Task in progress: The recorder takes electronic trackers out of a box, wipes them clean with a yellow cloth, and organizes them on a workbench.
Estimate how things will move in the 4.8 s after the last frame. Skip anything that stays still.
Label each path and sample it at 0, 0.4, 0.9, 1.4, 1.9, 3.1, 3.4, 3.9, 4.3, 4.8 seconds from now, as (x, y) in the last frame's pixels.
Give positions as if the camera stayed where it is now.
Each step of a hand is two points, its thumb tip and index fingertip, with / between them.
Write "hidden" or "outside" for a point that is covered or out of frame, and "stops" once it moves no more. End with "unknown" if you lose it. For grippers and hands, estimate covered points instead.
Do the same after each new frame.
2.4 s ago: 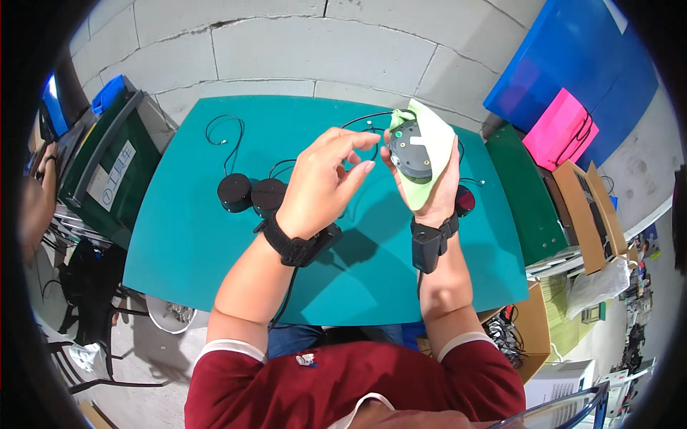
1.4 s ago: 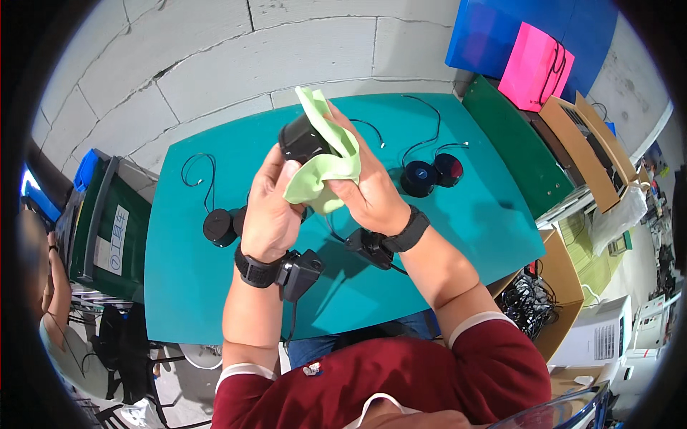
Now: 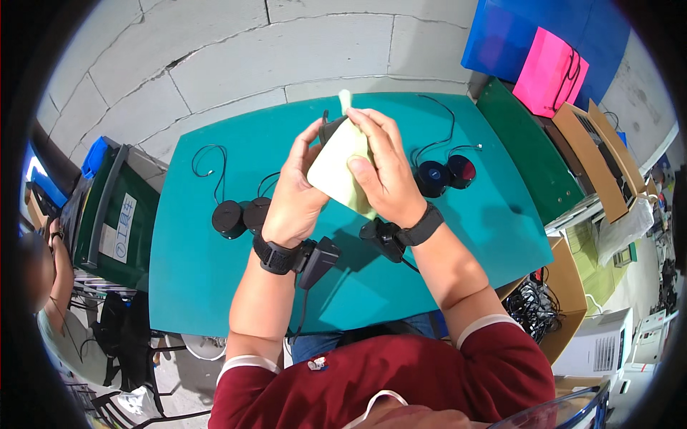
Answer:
yellow-green cloth: (343, 166) (379, 146) (391, 112) (390, 188) (394, 188) (303, 211) (306, 212) (297, 203) (302, 201) (406, 153)
round black tracker with cable: (331, 132) (372, 123) hidden hidden hidden hidden (387, 184) stops
round black tracker with cable: hidden hidden (272, 215) (272, 215) (272, 215) hidden hidden hidden hidden (382, 127)
left hand: (350, 172)/(329, 124) (332, 165)/(291, 109) (205, 173)/(175, 115) (184, 183)/(155, 127) (163, 179)/(133, 136) (104, 218)/(86, 189) (108, 210)/(91, 180) (109, 206)/(95, 177) (129, 194)/(112, 158) (342, 167)/(331, 128)
right hand: (349, 164)/(358, 111) (399, 114)/(390, 98) (382, 107)/(383, 80) (386, 191)/(383, 161) (399, 192)/(404, 177) (294, 179)/(296, 175) (303, 227)/(288, 184) (308, 224)/(288, 181) (307, 214)/(288, 185) (435, 107)/(403, 95)

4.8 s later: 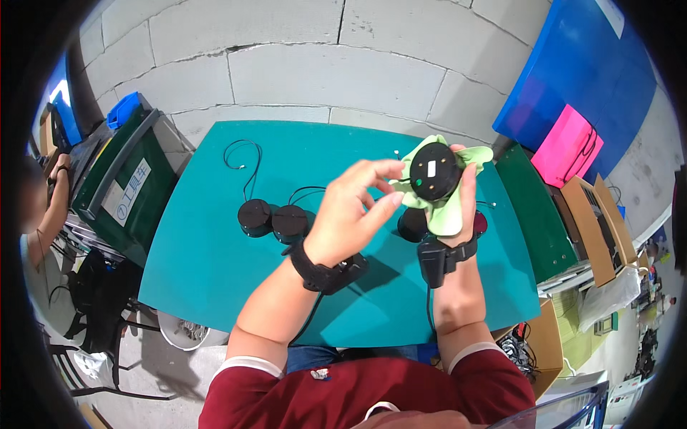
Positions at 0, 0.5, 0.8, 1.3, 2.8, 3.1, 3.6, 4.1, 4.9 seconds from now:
yellow-green cloth: (443, 198) (430, 186) (430, 184) (406, 189) (363, 227) (373, 221) (351, 184) (283, 233) (312, 196)
round black tracker with cable: (435, 172) (421, 186) (418, 184) (401, 175) hidden hidden (366, 226) stops
left hand: (396, 197)/(394, 162) (409, 213)/(391, 163) (406, 213)/(381, 154) (399, 212)/(388, 152) (328, 161)/(300, 104) (274, 150)/(243, 98) (94, 257)/(79, 231) (90, 262)/(77, 238) (169, 172)/(165, 130)
right hand: (477, 165)/(453, 148) (449, 185)/(418, 166) (476, 188)/(416, 145) (410, 185)/(411, 157) (370, 243)/(356, 220) (379, 232)/(370, 213) (363, 159)/(352, 167) (287, 233)/(285, 207) (309, 211)/(305, 180)

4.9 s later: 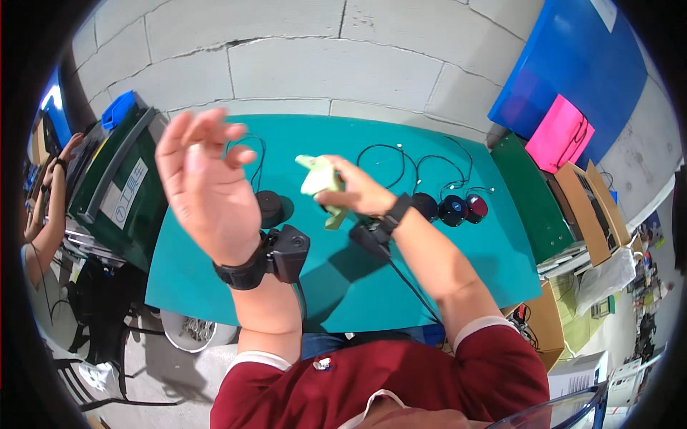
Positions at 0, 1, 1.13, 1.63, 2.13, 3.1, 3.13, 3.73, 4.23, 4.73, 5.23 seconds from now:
yellow-green cloth: (323, 184) (417, 165) (423, 164) (420, 162) (424, 162) (389, 94) (376, 97) (337, 202) (344, 206) (280, 164) (315, 169)
round black tracker with cable: hidden (397, 197) (402, 198) (402, 190) (406, 196) (376, 92) (362, 98) hidden hidden (350, 208) (350, 208)
left hand: (196, 157)/(189, 115) (413, 211)/(401, 153) (409, 219)/(410, 150) (421, 211)/(402, 150) (423, 217)/(408, 154) (109, 249)/(93, 202) (106, 254)/(90, 211) (98, 263)/(83, 225) (88, 304)/(72, 284) (86, 317)/(75, 300) (87, 307)/(76, 293)
right hand: (322, 200)/(315, 170) (425, 185)/(421, 168) (430, 182)/(424, 165) (429, 180)/(425, 166) (431, 194)/(424, 180) (369, 121)/(378, 90) (358, 124)/(362, 92) (335, 221)/(332, 198) (339, 187)/(340, 190) (305, 134)/(294, 138) (309, 132)/(311, 137)

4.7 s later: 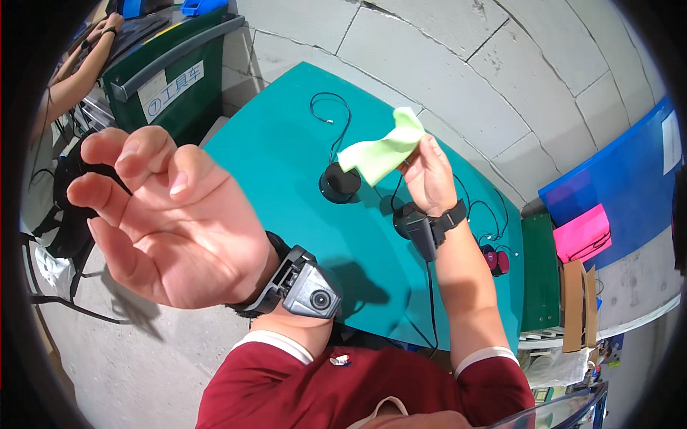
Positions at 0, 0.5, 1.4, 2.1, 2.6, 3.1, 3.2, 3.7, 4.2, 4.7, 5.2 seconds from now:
yellow-green cloth: (384, 149) (405, 169) (335, 193) (341, 186) (331, 179) (317, 184) (332, 165) (507, 223) (514, 227) (502, 226) (511, 227)
round black tracker with cable: (340, 182) (340, 182) hidden hidden hidden hidden hidden (504, 210) (505, 225) (492, 227) (492, 228)
left hand: (93, 247)/(81, 210) (100, 228)/(88, 197) (101, 219)/(89, 186) (93, 206)/(83, 166) (102, 198)/(102, 165) (115, 167)/(108, 142) (136, 144)/(141, 108) (485, 221)/(494, 192) (480, 253)/(500, 199) (464, 244)/(502, 201) (485, 244)/(483, 206)
right hand: (423, 137)/(410, 133) (418, 134)/(414, 138) (364, 133)/(356, 139) (343, 163)/(367, 141) (316, 190)/(314, 162) (317, 198)/(311, 166) (323, 178)/(330, 145) (527, 210)/(509, 189) (521, 224)/(514, 204) (519, 218)/(500, 195) (503, 240)/(508, 221)

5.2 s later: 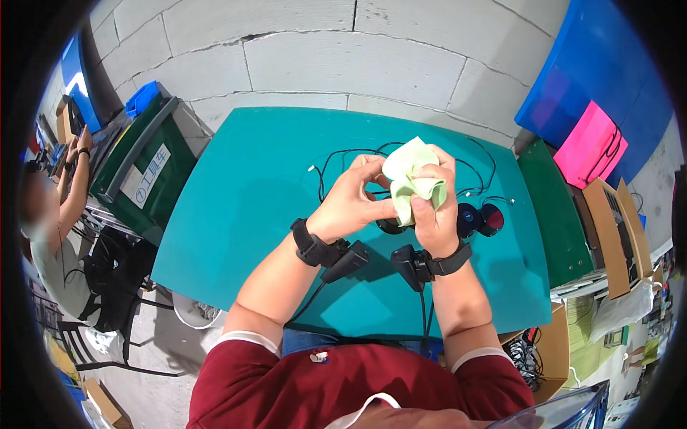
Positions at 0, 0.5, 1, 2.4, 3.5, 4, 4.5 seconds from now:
yellow-green cloth: (413, 178) (402, 188) (418, 185) (442, 187) (440, 176) (428, 171) (474, 177)
round black tracker with cable: (398, 189) (396, 192) (393, 194) (380, 149) (370, 155) (399, 176) (432, 173)
left hand: (405, 209)/(399, 167) (394, 189)/(403, 188) (412, 214)/(413, 164) (340, 144)/(382, 124) (337, 135)/(377, 124) (402, 207)/(393, 133) (392, 211)/(377, 128)
right hand: (410, 199)/(415, 172) (388, 216)/(406, 185) (427, 200)/(420, 177) (473, 155)/(446, 151) (461, 167)/(440, 142) (425, 170)/(406, 145) (478, 179)/(446, 143)

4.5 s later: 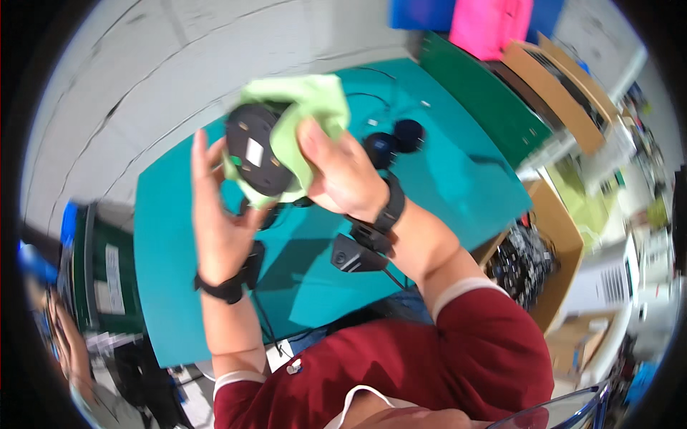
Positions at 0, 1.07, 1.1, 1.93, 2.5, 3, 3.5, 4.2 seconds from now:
yellow-green cloth: (301, 123) (597, 261) (587, 262) (545, 259) (522, 257) (445, 148) (251, 220) (252, 185)
round black tracker with cable: (262, 212) (262, 212) (262, 212) (262, 212) (262, 212) (262, 212) (256, 197) (247, 175)
left hand: (275, 198)/(207, 136) (350, 261)/(366, 226) (350, 265)/(365, 231) (357, 287)/(362, 244) (372, 284)/(380, 244) (187, 201)/(186, 158) (83, 299)/(68, 262) (132, 215)/(121, 191)
right hand: (311, 121)/(267, 105) (605, 252)/(605, 247) (592, 250)/(593, 247) (460, 283)/(457, 272) (530, 257)/(520, 254) (452, 146)/(452, 107) (257, 206)/(249, 193) (250, 135)/(232, 156)

